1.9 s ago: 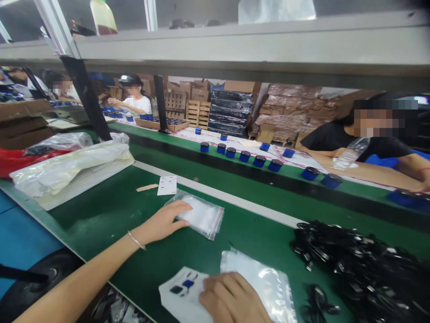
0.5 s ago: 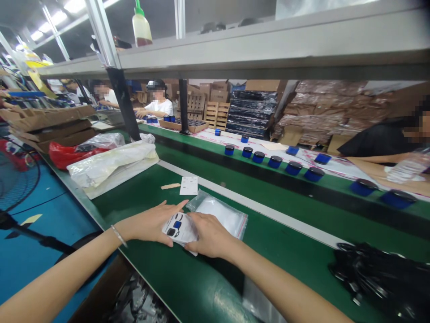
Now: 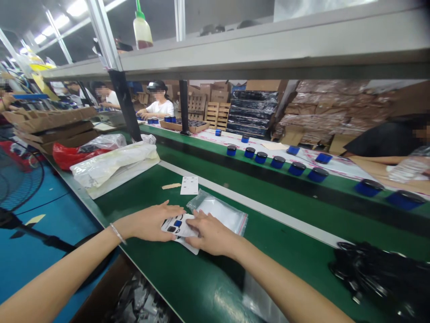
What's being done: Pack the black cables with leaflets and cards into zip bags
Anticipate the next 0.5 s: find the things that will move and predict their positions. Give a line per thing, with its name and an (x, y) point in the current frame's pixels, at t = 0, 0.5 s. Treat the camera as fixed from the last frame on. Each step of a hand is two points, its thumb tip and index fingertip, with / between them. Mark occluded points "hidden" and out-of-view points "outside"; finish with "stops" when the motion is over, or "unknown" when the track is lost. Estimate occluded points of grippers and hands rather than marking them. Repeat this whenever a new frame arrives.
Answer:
left hand: (175, 237)/(189, 215) (178, 211)/(170, 182)
right hand: (187, 241)/(188, 229) (205, 226)/(203, 232)

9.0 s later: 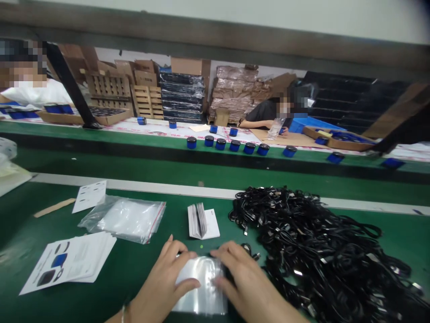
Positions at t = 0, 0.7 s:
loose stack of clear zip bags: (200, 285) (197, 296)
left hand: (195, 277)/(196, 260) outside/(195, 258)
right hand: (221, 275)/(209, 253) (219, 270)/(216, 280)

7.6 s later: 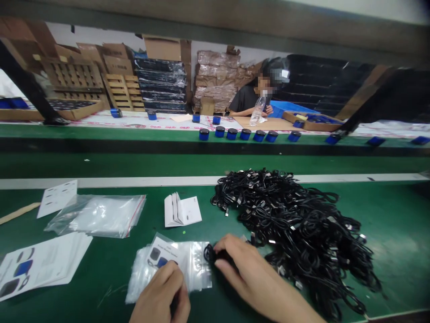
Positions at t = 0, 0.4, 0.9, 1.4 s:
coiled black cable: (211, 255) (198, 279) (198, 285) (185, 280)
left hand: (180, 282)/(181, 300) (181, 284)/(187, 292) (178, 287)/(183, 296) (177, 286)/(183, 295)
right hand: (219, 259)/(212, 255) (211, 282)/(200, 277) (202, 289)/(193, 280) (201, 293)/(190, 298)

